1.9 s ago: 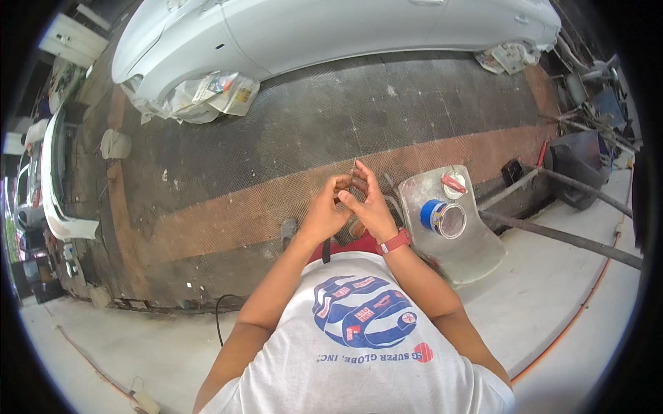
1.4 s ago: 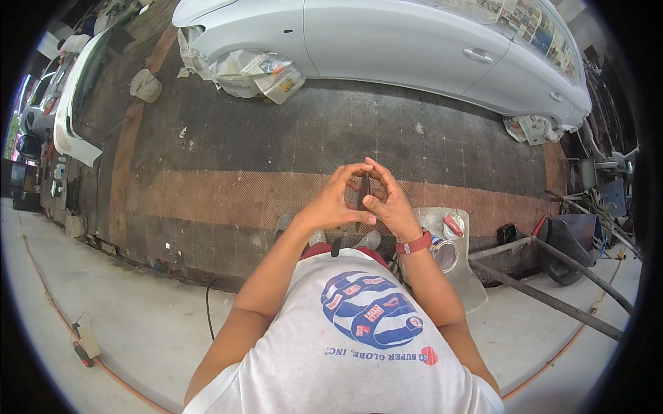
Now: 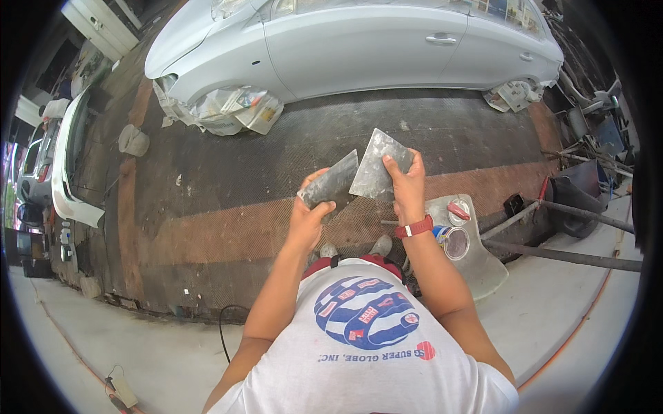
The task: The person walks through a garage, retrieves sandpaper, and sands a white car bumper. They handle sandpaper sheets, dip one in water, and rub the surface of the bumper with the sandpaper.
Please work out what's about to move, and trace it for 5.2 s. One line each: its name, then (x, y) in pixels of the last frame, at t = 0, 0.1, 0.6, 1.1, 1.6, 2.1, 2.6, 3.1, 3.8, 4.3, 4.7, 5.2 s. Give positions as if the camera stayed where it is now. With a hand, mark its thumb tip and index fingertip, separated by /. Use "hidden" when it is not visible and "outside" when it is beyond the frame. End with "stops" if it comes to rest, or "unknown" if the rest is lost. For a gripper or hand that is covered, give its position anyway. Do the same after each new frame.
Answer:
metal putty spreader: (329, 182) (329, 187) (341, 184) (334, 180) (342, 186) (349, 210) (329, 182) (334, 174) (335, 188) (317, 176) (336, 208) (339, 224)
metal putty spreader: (380, 167) (368, 179) (382, 173) (355, 220) (393, 168) (345, 181) (369, 192) (389, 170) (367, 172) (338, 192) (373, 181) (344, 178)
left hand: (333, 200)/(325, 172) (338, 199)/(338, 182) (350, 198)/(353, 188) (342, 197)/(327, 164) (354, 188)/(356, 182) (347, 204)/(350, 200) (324, 190)/(328, 175) (331, 185)/(334, 165) (338, 198)/(343, 193) (318, 187)/(318, 181) (331, 204)/(330, 192) (334, 219)/(337, 209)
right hand: (385, 157)/(396, 149) (371, 170)/(384, 157) (383, 163)/(393, 152) (354, 213)/(348, 194) (391, 162)/(400, 156) (354, 177)/(362, 163) (378, 179)/(365, 179) (395, 160)/(399, 154) (375, 161)/(385, 150) (353, 206)/(340, 183) (374, 191)/(372, 186) (344, 203)/(350, 207)

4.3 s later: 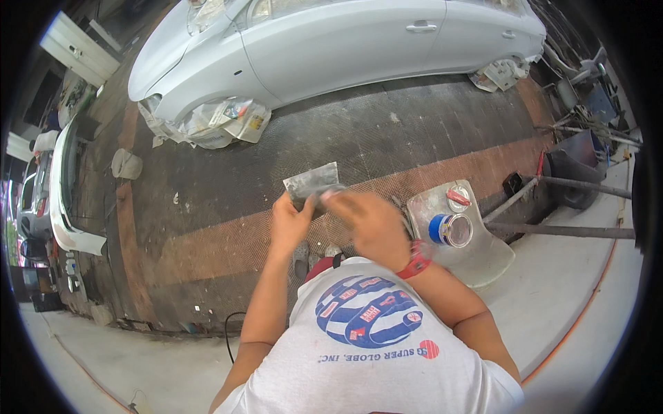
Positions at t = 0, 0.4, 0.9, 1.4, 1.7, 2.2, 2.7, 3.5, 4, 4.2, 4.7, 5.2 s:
metal putty spreader: (312, 184) (334, 214) (339, 230) (313, 183) (328, 186) (353, 188) (364, 192) (426, 217) (443, 214) (443, 215) (442, 218) (437, 218)
metal putty spreader: (334, 200) (369, 181) (339, 183) (349, 209) (367, 182) (374, 165) (416, 211) (428, 203) (451, 210) (450, 210) (450, 214) (444, 215)
left hand: (314, 195)/(313, 189) (329, 211)/(327, 199) (334, 226)/(335, 214) (314, 184)/(319, 184) (338, 193)/(334, 206) (341, 190)/(348, 183) (361, 194)/(355, 183) (431, 206)/(422, 211) (443, 204)/(442, 210) (443, 206)/(444, 210) (444, 210)/(443, 214) (439, 211)/(439, 216)
right hand: (351, 212)/(335, 190) (371, 192)/(369, 186) (341, 209)/(348, 211) (361, 199)/(354, 186) (384, 178)/(382, 170) (387, 186)/(373, 179) (422, 215)/(420, 203) (447, 228)/(454, 228) (468, 233)/(469, 228) (471, 237)/(470, 234) (467, 239)/(466, 239) (468, 241)/(465, 242)

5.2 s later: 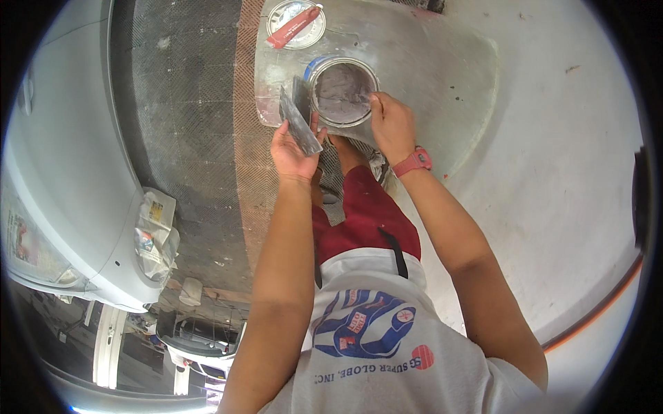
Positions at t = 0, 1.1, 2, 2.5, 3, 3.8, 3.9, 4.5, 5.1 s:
metal putty spreader: (297, 124) (275, 156) (218, 264) (235, 191) (233, 246) (241, 332) (239, 338) (231, 350) (230, 360)
metal putty spreader: (301, 102) (227, 151) (148, 252) (156, 176) (210, 207) (262, 364) (260, 366) (261, 391) (276, 372)
long stirring stick: (365, 98) (374, 263) (385, 400) (433, 360) (368, 100) hidden hidden hidden hidden
left hand: (285, 122)/(299, 108) (246, 168)/(250, 138) (201, 288)/(188, 235) (210, 224)/(206, 165) (212, 262)/(216, 227) (230, 344)/(220, 321) (229, 349)/(219, 327) (231, 356)/(221, 344) (230, 367)/(217, 353)
right hand: (375, 98)/(374, 98) (422, 333)/(422, 329) outside (487, 407)/(486, 401) (390, 98)/(386, 94) (266, 361)/(229, 371) (268, 362)/(235, 371) (271, 385)/(249, 397) (271, 378)/(249, 368)

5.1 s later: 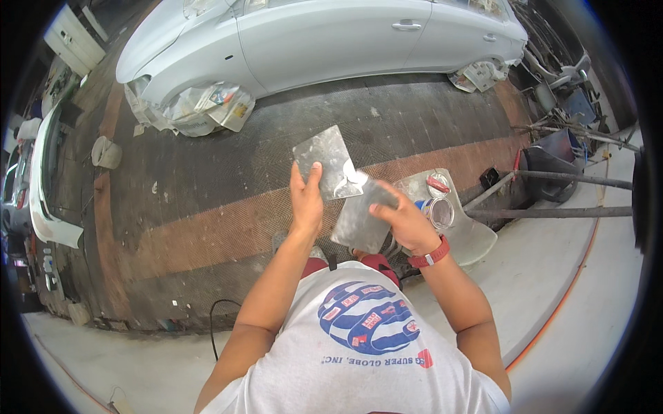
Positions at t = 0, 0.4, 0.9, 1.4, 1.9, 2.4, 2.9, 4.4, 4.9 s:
metal putty spreader: (327, 165) (329, 168) (362, 168) (401, 176) (385, 181) (385, 176) (380, 171) (330, 188) (337, 188)
metal putty spreader: (365, 216) (374, 187) (394, 180) (411, 173) (386, 177) (390, 170) (391, 157) (328, 158) (337, 157)
red hardener tube: (437, 184) (437, 184) (437, 184) (437, 184) (432, 186) (434, 160) (430, 154) (368, 179) (373, 180)
left hand: (315, 163)/(310, 151) (323, 168)/(314, 158) (357, 163)/(354, 155) (403, 169)/(394, 173) (386, 174)/(377, 180) (385, 169)/(378, 174) (379, 165)/(376, 165) (326, 183)/(330, 180) (334, 184)/(339, 180)
right hand: (376, 207)/(368, 182) (383, 209)/(357, 197) (401, 197)/(400, 175) (432, 181)/(430, 184) (436, 188)/(434, 184) (434, 168)/(432, 165) (432, 163)/(425, 167) (368, 171)/(366, 186) (371, 182)/(369, 188)

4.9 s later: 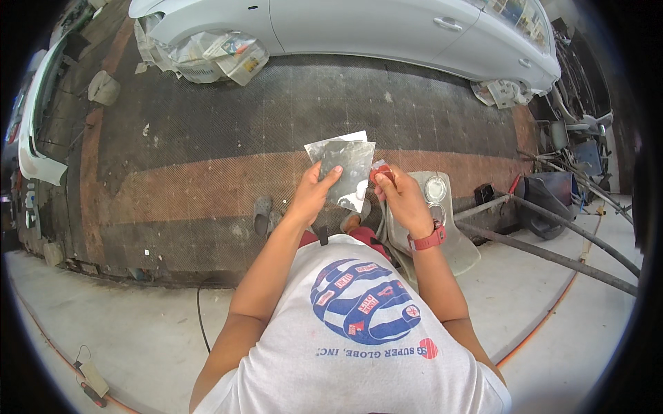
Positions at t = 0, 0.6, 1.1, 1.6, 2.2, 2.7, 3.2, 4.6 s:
metal putty spreader: (342, 173) (347, 177) (349, 177) (358, 174) (382, 168) (386, 168) (420, 150) (138, 118)
metal putty spreader: (349, 139) (352, 142) (356, 143) (370, 143) (394, 154) (390, 160) (416, 140) (177, 85)
red hardener tube: (382, 174) (384, 178) (381, 179) (393, 177) (470, 201) (431, 198) (470, 165) hidden
left hand: (340, 167)/(345, 163) (345, 170)/(350, 166) (348, 171)/(352, 166) (357, 167)/(359, 164) (384, 161)/(376, 162) (387, 160)/(379, 163) (420, 142)/(414, 144) (131, 125)/(129, 123)
right hand: (380, 175)/(376, 181) (383, 177)/(384, 180) (380, 178)/(386, 179) (399, 176)/(402, 175) (476, 198)/(475, 195) (431, 195)/(434, 193) (426, 144)/(410, 140) (179, 83)/(171, 78)

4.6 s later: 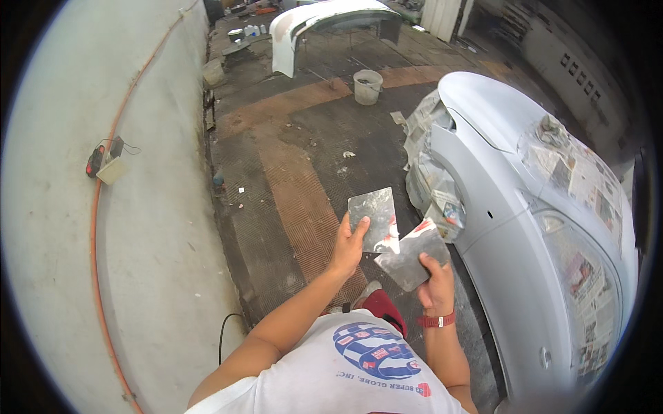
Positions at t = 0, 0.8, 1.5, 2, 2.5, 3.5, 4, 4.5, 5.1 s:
metal putty spreader: (374, 220) (366, 125) (274, 85) (239, 72) (255, 48) (224, 43) (233, 30) (250, 18) (252, 20)
metal putty spreader: (413, 255) (394, 114) (296, 71) (265, 60) (268, 40) (229, 36) (245, 24) (261, 19) (251, 16)
left hand: (367, 218)/(367, 208) (362, 121)/(353, 120) (270, 83)/(268, 85) (237, 70)/(234, 72) (251, 45)/(249, 49) (220, 42)/(222, 44) (230, 29)/(229, 31) (248, 16)/(251, 19) (250, 18)/(253, 20)
right hand: (416, 260)/(417, 241) (398, 131)/(385, 118) (305, 77)/(291, 72) (272, 66)/(260, 64) (269, 42)/(264, 38) (236, 37)/(229, 34) (244, 24)/(244, 24) (263, 17)/(265, 18) (249, 18)/(247, 16)

